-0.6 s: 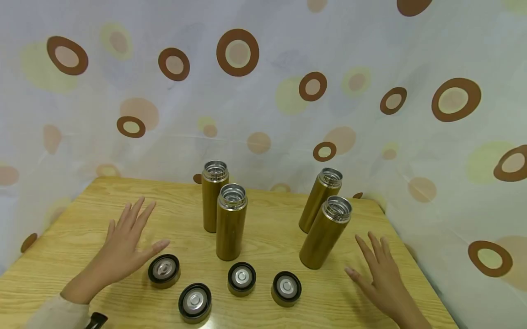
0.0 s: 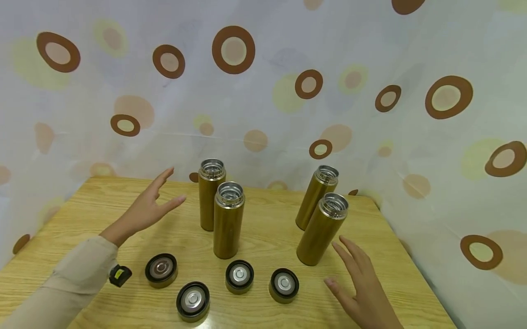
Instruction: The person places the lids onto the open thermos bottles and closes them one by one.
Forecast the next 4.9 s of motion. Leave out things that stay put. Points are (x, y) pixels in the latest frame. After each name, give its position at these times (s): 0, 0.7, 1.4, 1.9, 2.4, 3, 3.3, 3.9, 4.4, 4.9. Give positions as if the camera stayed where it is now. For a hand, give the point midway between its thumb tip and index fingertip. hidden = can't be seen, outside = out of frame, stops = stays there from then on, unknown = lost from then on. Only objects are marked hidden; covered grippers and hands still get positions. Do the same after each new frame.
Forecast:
gold and black thermos lid: (161, 270) (161, 270) (161, 270) (161, 270) (161, 270) (163, 273) (165, 270) (198, 268) (221, 278) (233, 285)
right hand: (331, 257) (230, 264) (180, 261) (162, 270) (169, 268) (173, 270) (173, 267) (203, 262) (226, 272) (238, 279)

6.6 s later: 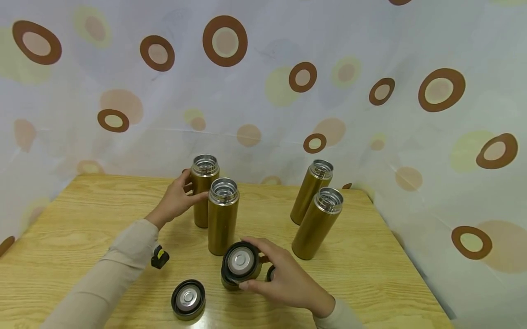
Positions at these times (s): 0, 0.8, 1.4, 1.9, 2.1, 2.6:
gold and black thermos lid: (241, 262) (250, 200) (249, 163) (241, 151) (236, 148) (222, 148)
right hand: (246, 255) (260, 189) (258, 160) (247, 149) (241, 147) (225, 143)

